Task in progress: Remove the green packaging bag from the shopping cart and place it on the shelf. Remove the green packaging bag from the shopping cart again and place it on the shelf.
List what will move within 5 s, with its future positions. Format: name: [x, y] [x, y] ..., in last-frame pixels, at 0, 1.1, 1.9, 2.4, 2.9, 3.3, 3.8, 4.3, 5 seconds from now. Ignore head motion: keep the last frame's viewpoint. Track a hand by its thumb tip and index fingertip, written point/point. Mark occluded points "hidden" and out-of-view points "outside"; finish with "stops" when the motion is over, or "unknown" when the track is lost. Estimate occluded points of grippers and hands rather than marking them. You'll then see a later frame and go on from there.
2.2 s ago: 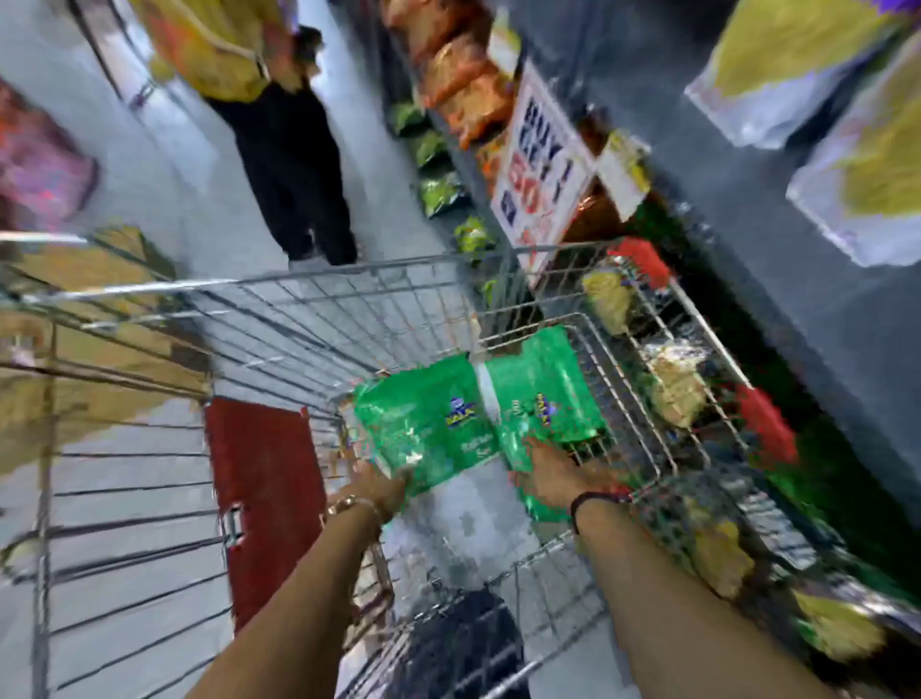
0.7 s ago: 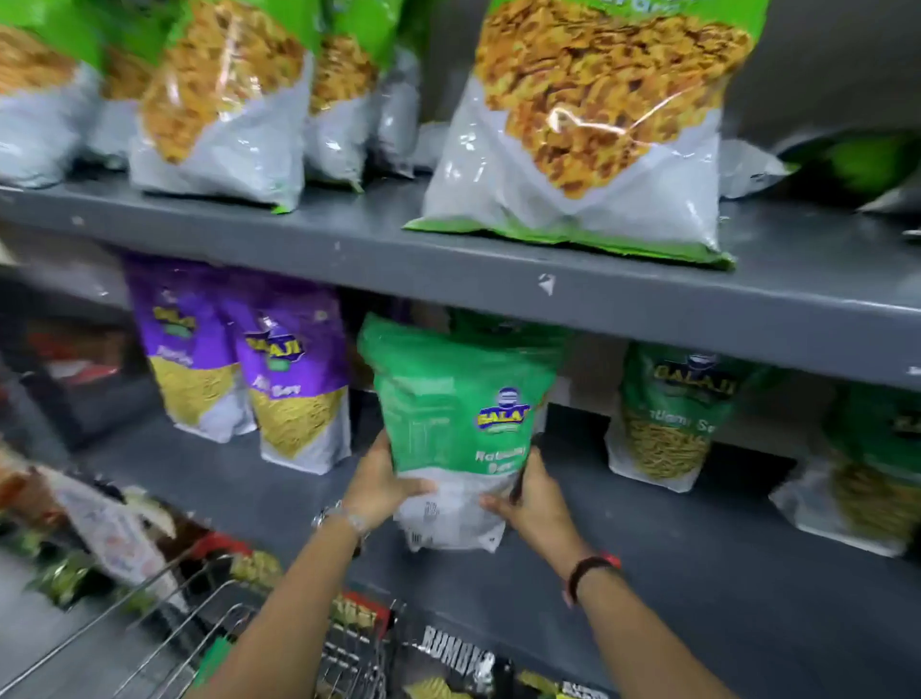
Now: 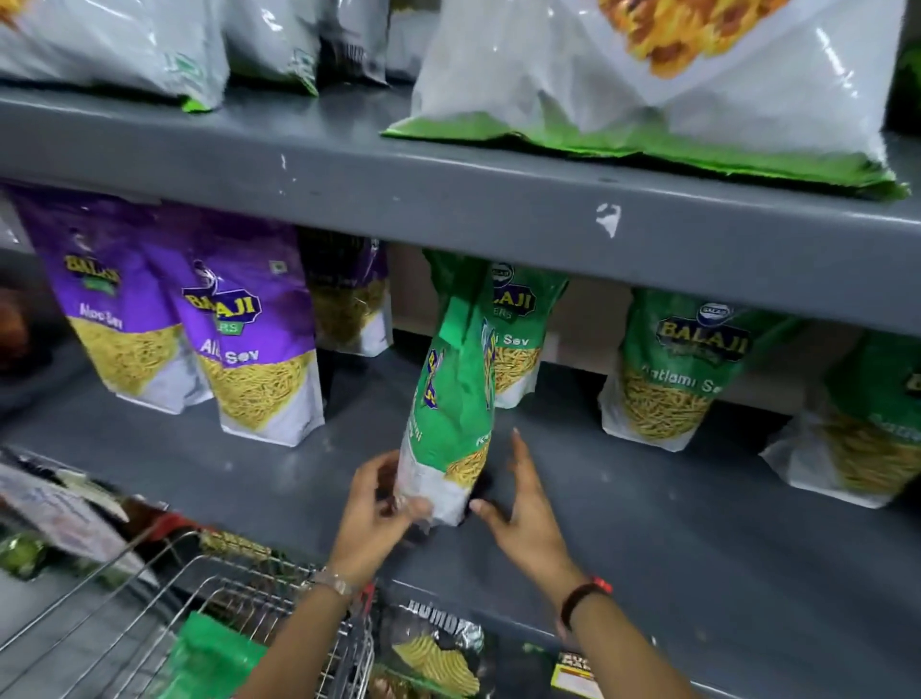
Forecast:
green Balaji snack bag: [450, 404] [412, 373] stops
green Balaji snack bag: outside outside outside outside outside [584, 585] [680, 445] [695, 452] [689, 427]
left hand: [437, 502]/[405, 455] [335, 501]/[324, 484] outside outside outside [512, 697]/[447, 585] [641, 536]/[616, 480] [638, 546]/[606, 490] [623, 537]/[580, 475]
right hand: [468, 501]/[507, 430] [436, 504]/[474, 461] outside outside/[94, 658] outside/[430, 540] outside/[552, 583] [667, 544]/[683, 467] [678, 544]/[722, 472] [651, 534]/[714, 470]

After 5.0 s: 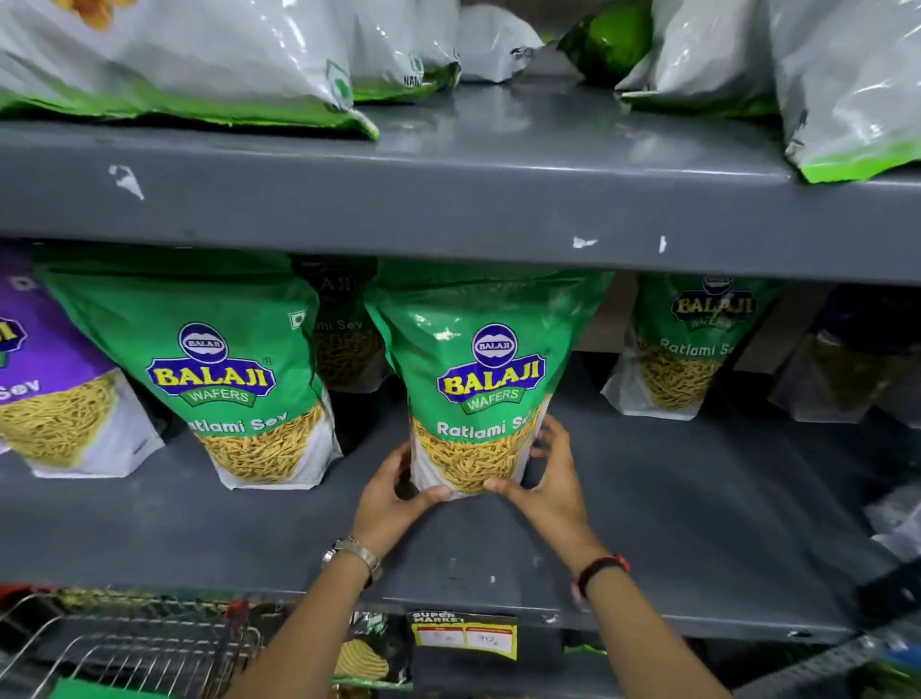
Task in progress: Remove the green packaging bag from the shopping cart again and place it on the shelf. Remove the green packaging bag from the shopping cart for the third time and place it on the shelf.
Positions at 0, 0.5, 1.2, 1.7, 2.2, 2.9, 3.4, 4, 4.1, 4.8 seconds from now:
green Balaji snack bag: [94, 692] [94, 692] outside outside outside [708, 484] [722, 429] [731, 417] [703, 409] [772, 417]
left hand: [453, 491]/[426, 443] [355, 554]/[330, 519] outside outside outside [672, 540]/[571, 428] [682, 489]/[608, 416] [668, 528]/[619, 439] [655, 511]/[603, 445] [720, 531]/[647, 472]
right hand: [483, 483]/[531, 413] [456, 540]/[479, 489] outside outside outside [695, 571]/[738, 460] [691, 488]/[728, 430] [734, 555]/[738, 498] [738, 544]/[769, 496] [735, 531]/[753, 471]

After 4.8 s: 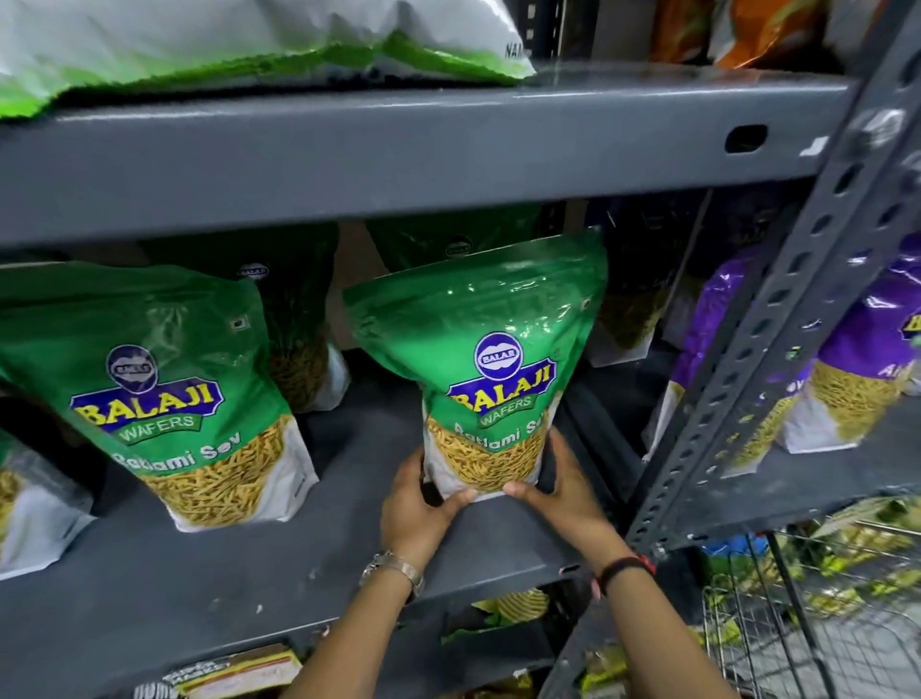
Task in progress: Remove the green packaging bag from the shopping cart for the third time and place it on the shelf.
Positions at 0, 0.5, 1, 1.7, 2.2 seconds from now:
green Balaji snack bag: [29, 504] [29, 504] [29, 504] [29, 504] outside
green Balaji snack bag: [166, 401] [166, 401] [194, 400] [210, 418] [210, 418]
left hand: [477, 492]/[435, 449] [289, 517]/[251, 519] [223, 534]/[198, 482] [22, 596]/outside outside
right hand: [498, 487]/[528, 424] [400, 548]/[406, 544] [273, 524]/[309, 472] [130, 622]/[112, 619] [16, 570]/[75, 483]

